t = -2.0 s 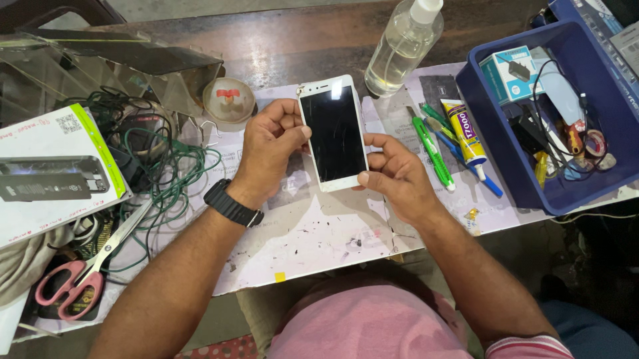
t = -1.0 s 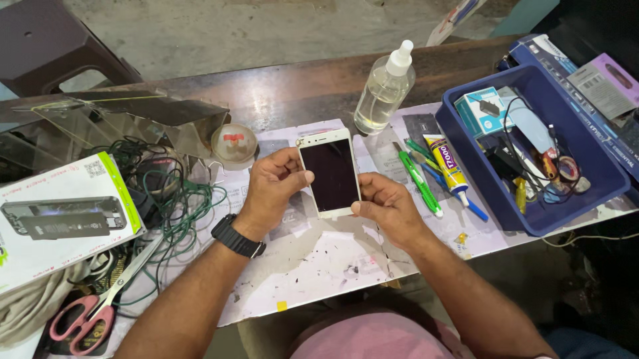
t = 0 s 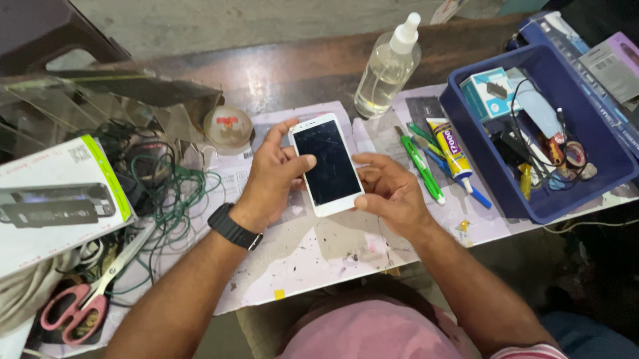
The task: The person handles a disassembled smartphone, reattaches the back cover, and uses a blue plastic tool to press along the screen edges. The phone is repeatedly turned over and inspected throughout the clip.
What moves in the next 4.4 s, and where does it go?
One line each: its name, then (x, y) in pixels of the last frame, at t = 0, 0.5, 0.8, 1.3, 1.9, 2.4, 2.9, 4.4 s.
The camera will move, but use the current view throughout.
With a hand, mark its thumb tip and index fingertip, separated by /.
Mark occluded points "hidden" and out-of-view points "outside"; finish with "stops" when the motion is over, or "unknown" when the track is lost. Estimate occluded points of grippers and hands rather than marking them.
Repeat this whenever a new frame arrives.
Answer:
white smartphone: (326, 165) (352, 182) (351, 183) (348, 184) (347, 184) (350, 179) (329, 193) (329, 190)
blue plastic toothbrush: (460, 182) (460, 182) (460, 182) (460, 182) (460, 182) (460, 182) (460, 182) (443, 158)
left hand: (308, 164)/(300, 128) (329, 159)/(346, 169) (330, 161)/(348, 170) (330, 159)/(346, 168) (329, 160)/(345, 168) (312, 195)/(334, 148) (334, 193)/(354, 158) (340, 197)/(345, 153)
right hand: (358, 203)/(354, 162) (360, 191)/(369, 177) (360, 192)/(369, 178) (356, 199)/(364, 182) (354, 198)/(362, 181) (372, 183)/(370, 171) (416, 159)/(421, 149) (426, 152)/(428, 140)

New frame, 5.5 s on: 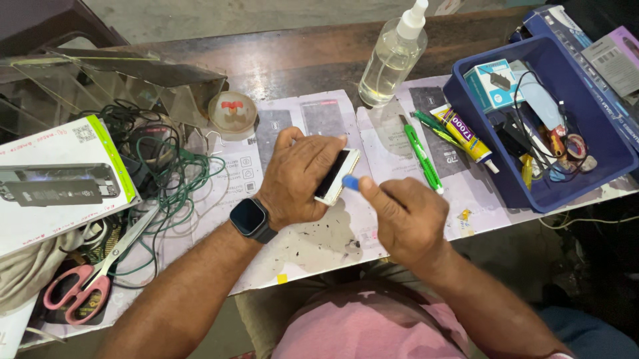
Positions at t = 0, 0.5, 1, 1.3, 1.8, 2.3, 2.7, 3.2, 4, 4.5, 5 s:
blue plastic toothbrush: (377, 194) (393, 191) (381, 196) (379, 199) (389, 182) (366, 190) (364, 187) (374, 175) (377, 197) stops
right hand: (379, 193)/(362, 176) (388, 185)/(375, 168) (381, 195)/(366, 178) (380, 194)/(362, 179) (384, 182)/(375, 165) (348, 188)/(350, 166) (351, 184)/(350, 165) (368, 173)/(363, 151) (382, 201)/(363, 182) (378, 196)/(365, 179) (381, 200)/(362, 184)

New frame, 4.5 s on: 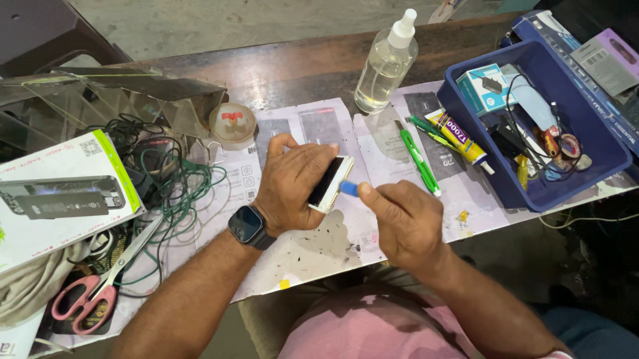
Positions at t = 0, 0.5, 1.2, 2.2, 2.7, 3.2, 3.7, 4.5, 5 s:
blue plastic toothbrush: (374, 199) (373, 203) (372, 201) (405, 180) (383, 189) (364, 210) (377, 195) (369, 202) (366, 196)
right hand: (375, 200)/(361, 183) (378, 203)/(358, 188) (373, 200)/(358, 184) (402, 177)/(393, 162) (381, 187)/(367, 172) (367, 211)/(348, 199) (379, 194)/(363, 180) (371, 200)/(355, 185) (361, 191)/(354, 177)

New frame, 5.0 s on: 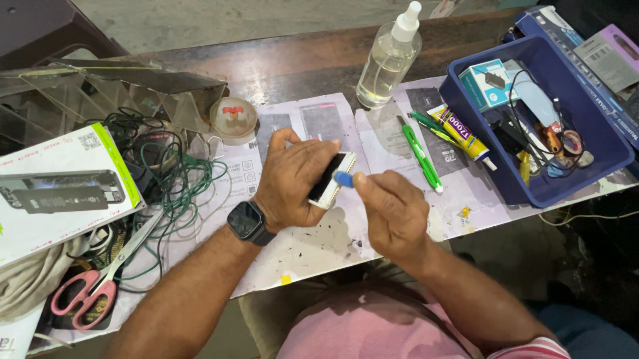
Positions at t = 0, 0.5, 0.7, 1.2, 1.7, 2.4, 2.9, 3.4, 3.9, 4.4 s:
white smartphone: (329, 179) (332, 182) (332, 182) (317, 161) (315, 157) (311, 153) (314, 156) (312, 160) (313, 160) (322, 171)
blue plastic toothbrush: (369, 192) (366, 196) (366, 196) (351, 162) (363, 154) (361, 153) (370, 143) (360, 159) (366, 150) (372, 152)
left hand: (336, 184)/(337, 141) (334, 186)/(338, 143) (335, 188)/(340, 145) (318, 168)/(323, 126) (318, 156)/(317, 119) (311, 152)/(309, 114) (315, 152)/(313, 117) (314, 158)/(315, 118) (316, 158)/(317, 117) (328, 167)/(326, 127)
right hand: (364, 187)/(358, 173) (365, 195)/(354, 180) (359, 191)/(352, 178) (333, 160)/(331, 150) (349, 152)/(345, 141) (355, 150)/(340, 141) (357, 141)/(353, 126) (353, 153)/(340, 144) (357, 149)/(345, 139) (357, 147)/(355, 132)

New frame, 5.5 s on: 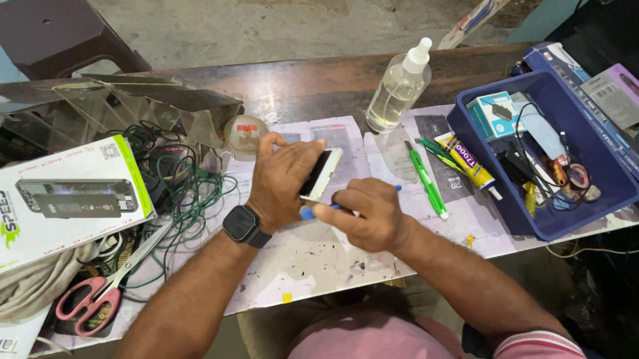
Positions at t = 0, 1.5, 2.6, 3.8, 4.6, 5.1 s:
white smartphone: (318, 174) (322, 176) (321, 180) (320, 137) (319, 183) (325, 188)
blue plastic toothbrush: (347, 201) (372, 177) (376, 171) (385, 169) (379, 161) (375, 162)
left hand: (329, 184)/(323, 140) (327, 173)/(328, 138) (325, 177)/(325, 142) (284, 147)/(298, 115) (314, 180)/(336, 153) (322, 186)/(338, 138)
right hand: (334, 213)/(320, 205) (362, 171)/(356, 161) (363, 163)/(364, 147) (366, 159)/(364, 138) (367, 159)/(367, 146) (362, 159)/(352, 150)

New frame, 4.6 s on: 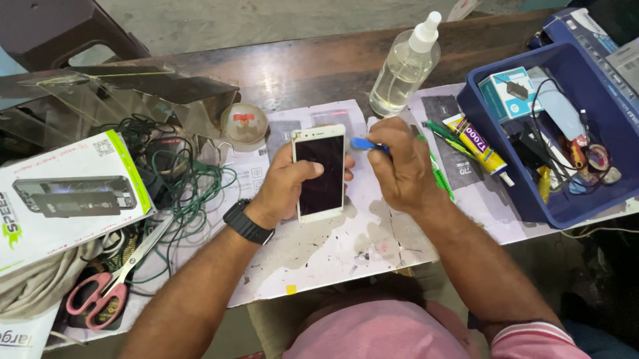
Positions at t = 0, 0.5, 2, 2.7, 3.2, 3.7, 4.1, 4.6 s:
white smartphone: (321, 174) (327, 179) (334, 184) stops
blue plastic toothbrush: (385, 151) (381, 151) (400, 141) (387, 144) (387, 146) (398, 144) (398, 147) (384, 147)
left hand: (316, 171)/(339, 141) (324, 177)/(341, 125) (334, 180)/(348, 130) (333, 180)/(347, 130) (335, 181)/(351, 131) stops
right hand: (372, 148)/(372, 134) (367, 148)/(356, 139) (372, 141)/(363, 135) (368, 149)/(358, 142) (368, 149)/(360, 145) (370, 143)/(363, 138) (370, 148)/(365, 141) (366, 151)/(356, 146)

